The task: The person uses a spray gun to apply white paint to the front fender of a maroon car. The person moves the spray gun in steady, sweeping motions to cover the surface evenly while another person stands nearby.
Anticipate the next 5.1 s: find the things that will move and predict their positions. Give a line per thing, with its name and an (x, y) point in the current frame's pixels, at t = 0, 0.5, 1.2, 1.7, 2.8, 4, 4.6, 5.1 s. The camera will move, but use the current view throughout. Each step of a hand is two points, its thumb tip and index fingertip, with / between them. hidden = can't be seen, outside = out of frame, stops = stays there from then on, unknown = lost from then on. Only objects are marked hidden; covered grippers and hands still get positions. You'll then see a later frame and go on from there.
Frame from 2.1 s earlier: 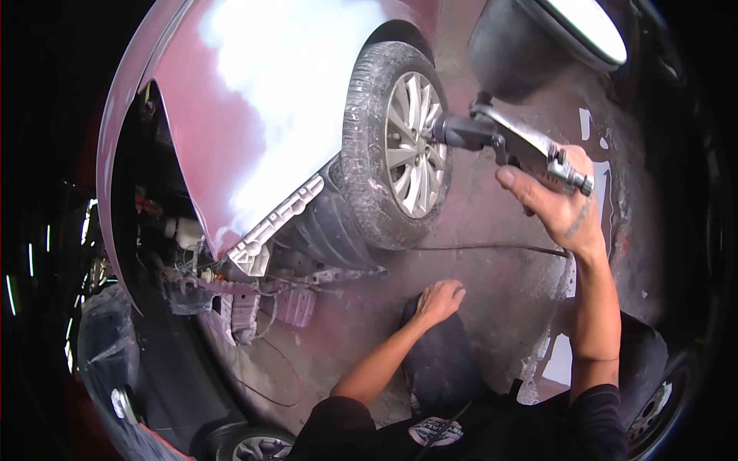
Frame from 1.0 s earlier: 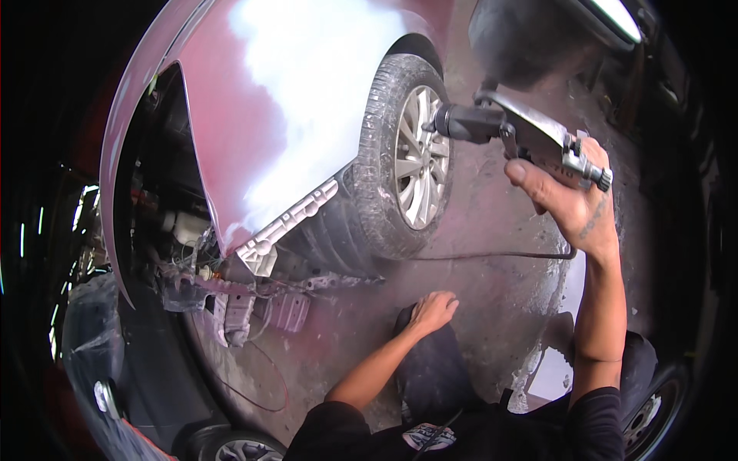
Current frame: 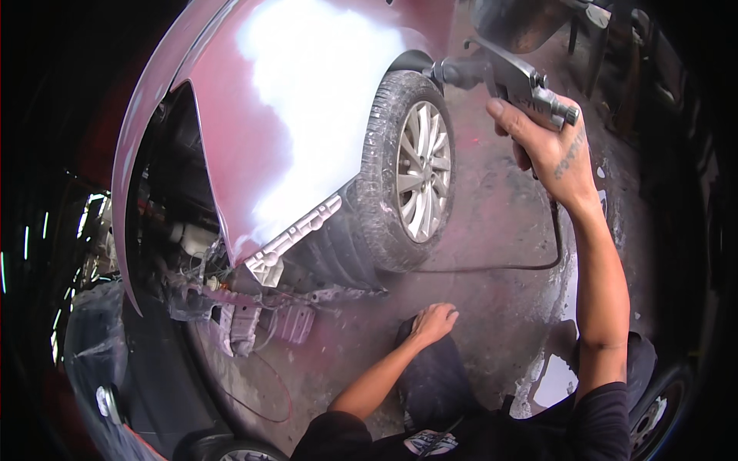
metal spray gun with paint cup: (510, 78) (487, 57) (476, 71) (488, 37) (495, 217) (431, 292) (477, 259) (447, 281)
black air hose: (515, 269) (519, 261) (519, 254) (517, 274) (462, 296) hidden (430, 281) (459, 283)
right hand: (492, 109)/(498, 114) (475, 95)/(478, 99) (461, 107)/(464, 107) (473, 75)/(478, 85) (465, 255)/(476, 244) (422, 331)/(424, 310) (453, 300)/(457, 275) (431, 312)/(438, 285)

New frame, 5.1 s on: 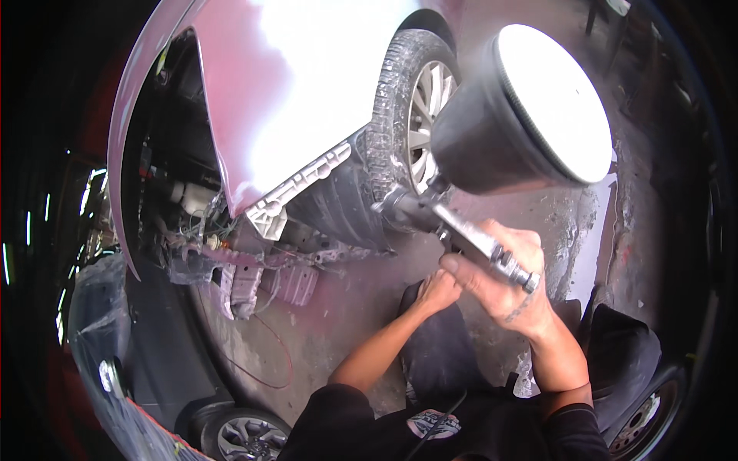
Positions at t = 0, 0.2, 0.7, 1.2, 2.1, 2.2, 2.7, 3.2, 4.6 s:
metal spray gun with paint cup: (464, 234) (524, 151) (541, 153) (549, 45) (535, 32) (537, 31) (547, 129) (541, 141) outside
black air hose: (476, 238) (492, 239) (531, 242) (551, 241) (552, 237) (553, 240) (537, 232) (518, 233) (528, 267)
left hand: (464, 283)/(459, 277) (463, 281)/(459, 275) (462, 281)/(459, 275) (461, 281)/(457, 274) (458, 281)/(455, 274) (458, 281)/(455, 275) (463, 280)/(459, 274) (465, 279)/(462, 274) (470, 270)/(469, 266)
right hand: (446, 267)/(454, 238) (497, 177)/(503, 179) (525, 183)/(521, 146) (530, 68)/(533, 79) (519, 46)/(520, 60) (519, 43)/(524, 61) (529, 153)/(535, 160) (522, 172)/(529, 151) (492, 23)/(524, 28)

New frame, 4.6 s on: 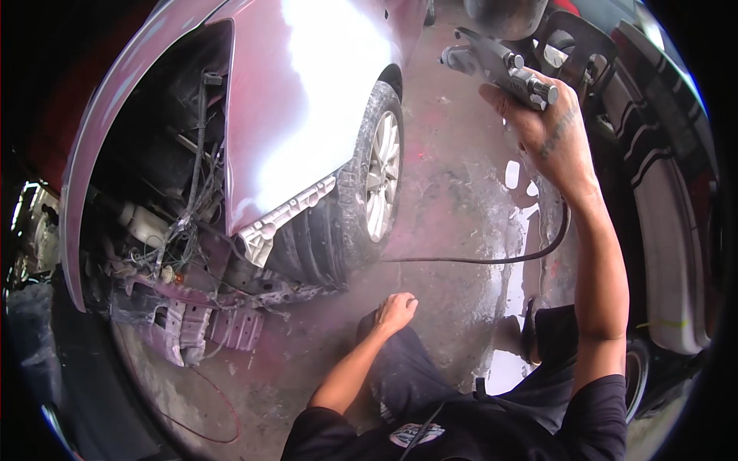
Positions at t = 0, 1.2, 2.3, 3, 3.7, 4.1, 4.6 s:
metal spray gun with paint cup: (496, 63) (510, 42) outside outside (534, 89) (523, 58) (525, 155)
right hand: (491, 96)/(506, 100) (494, 67)/(510, 89) (475, 19)/(498, 39) (478, 5)/(477, 13) (510, 120)/(512, 112) (511, 86)/(523, 102) (513, 184)/(509, 167)

